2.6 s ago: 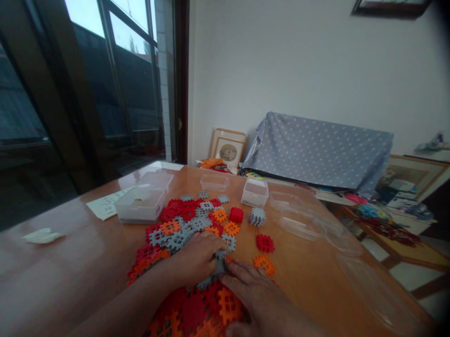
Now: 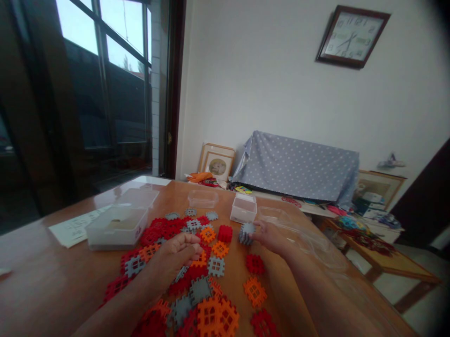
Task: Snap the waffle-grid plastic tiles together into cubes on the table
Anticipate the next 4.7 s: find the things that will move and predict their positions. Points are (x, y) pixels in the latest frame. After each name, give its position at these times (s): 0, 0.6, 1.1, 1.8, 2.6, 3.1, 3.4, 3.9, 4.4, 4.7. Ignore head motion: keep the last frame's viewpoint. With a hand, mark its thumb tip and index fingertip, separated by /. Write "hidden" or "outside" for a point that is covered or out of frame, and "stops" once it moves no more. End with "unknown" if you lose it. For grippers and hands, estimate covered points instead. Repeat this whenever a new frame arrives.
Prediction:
left hand: (200, 244)/(201, 244) (202, 245)/(202, 246) (199, 240)/(199, 242) (183, 229)/(183, 232) (189, 267)/(191, 239) (188, 267)/(196, 244) (196, 260)/(196, 246) (199, 243)/(200, 247) (204, 249)/(201, 244) (201, 251)/(199, 240)

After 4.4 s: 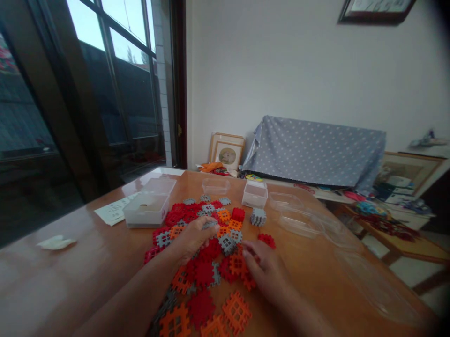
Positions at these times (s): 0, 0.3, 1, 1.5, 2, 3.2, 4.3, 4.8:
grey window waffle tile: (209, 225) (212, 228) (209, 229) (209, 246) stops
solid red waffle tile: hidden hidden hidden hidden (202, 273) (236, 211) stops
left hand: (220, 226)/(217, 223) (217, 228)/(215, 220) (207, 233)/(213, 225) (211, 241)/(215, 243) (207, 233)/(211, 235) (212, 222)/(212, 222) (209, 220)/(209, 222) (210, 230)/(212, 229)
right hand: (248, 254)/(242, 245) (285, 232)/(280, 228) (249, 255)/(246, 256) (234, 274)/(230, 263) (206, 293)/(201, 266) (240, 218)/(240, 210) (241, 212)/(240, 206) (223, 259)/(222, 237)

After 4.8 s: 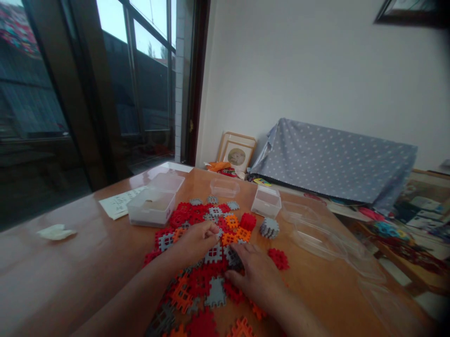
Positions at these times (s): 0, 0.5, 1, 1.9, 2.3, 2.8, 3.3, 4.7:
grey window waffle tile: (213, 253) (214, 248) (214, 250) (219, 237) (219, 237) (212, 243) (227, 232) (225, 229)
left hand: (218, 239)/(220, 238) (219, 260)/(225, 249) (213, 262)/(223, 251) (225, 248)/(227, 219) (227, 247)/(227, 218) (221, 226)/(218, 223) (222, 231)/(222, 220) (221, 228)/(217, 227)
right hand: (230, 275)/(230, 248) (245, 247)/(240, 251) (245, 244)/(240, 244) (239, 247)/(234, 241) (242, 245)/(236, 241) (247, 243)/(244, 244) (246, 249)/(243, 251) (244, 254)/(238, 251)

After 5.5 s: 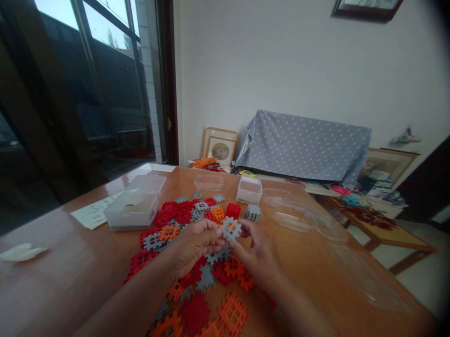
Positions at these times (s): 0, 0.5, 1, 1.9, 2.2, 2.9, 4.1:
grey window waffle tile: (231, 228) (232, 229) (227, 233) (240, 225) (238, 226) (231, 231) (228, 235)
grey window waffle tile: hidden hidden hidden (222, 250) (220, 256) hidden (206, 217)
left hand: (222, 231)/(218, 233) (221, 229)/(224, 232) (222, 233)/(220, 234) (220, 255)/(225, 251) (217, 254)/(217, 259) unknown
right hand: (235, 241)/(239, 220) (237, 245)/(239, 223) (232, 249)/(236, 221) (241, 237)/(247, 219) (240, 237)/(246, 218) (233, 239)/(233, 226) (237, 249)/(234, 251)

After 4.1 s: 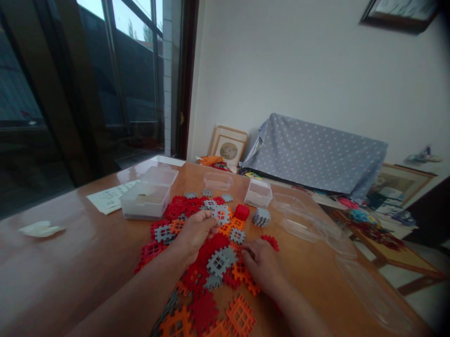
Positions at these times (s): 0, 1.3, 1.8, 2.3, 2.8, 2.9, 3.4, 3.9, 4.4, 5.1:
grey window waffle tile: (221, 215) (218, 214) (218, 215) (225, 221) (235, 237) (239, 235) (242, 237) (242, 237) (246, 235) (246, 231)
left hand: (220, 218)/(217, 221) (218, 218)/(216, 220) (218, 218)/(216, 221) (222, 225)/(222, 225) (234, 237)/(234, 231) (233, 236)/(232, 229) (224, 225)/(224, 222) stops
right hand: (247, 251)/(243, 253) (233, 234)/(242, 232) (248, 244)/(238, 231) (247, 245)/(239, 227) (234, 249)/(237, 226) (240, 244)/(242, 226) (246, 248)/(241, 235) (247, 249)/(240, 231) (250, 245)/(244, 232) (250, 241)/(244, 230)

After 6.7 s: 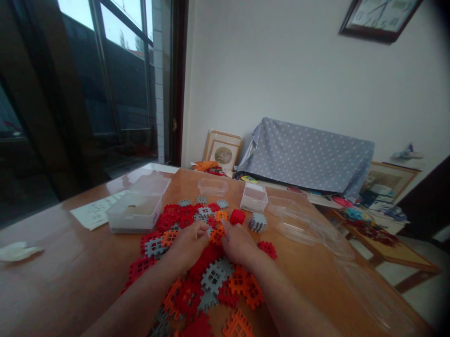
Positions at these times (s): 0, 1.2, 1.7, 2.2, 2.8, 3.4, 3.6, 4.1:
red window waffle tile: hidden hidden (202, 267) (203, 257) (196, 218) (215, 231) (226, 238) (231, 245)
left hand: (211, 234)/(211, 231) (207, 247)/(211, 247) (197, 294)/(213, 261) (199, 270)/(207, 256) (191, 212)/(202, 216) (216, 228)/(217, 230) (227, 239)/(228, 237) (229, 241)/(234, 245)
right hand: (226, 238)/(222, 224) outside/(218, 294) (229, 324)/(218, 287) (221, 311)/(214, 272) (215, 304)/(207, 275) (226, 282)/(219, 265) (233, 266)/(237, 245) (236, 262)/(241, 235)

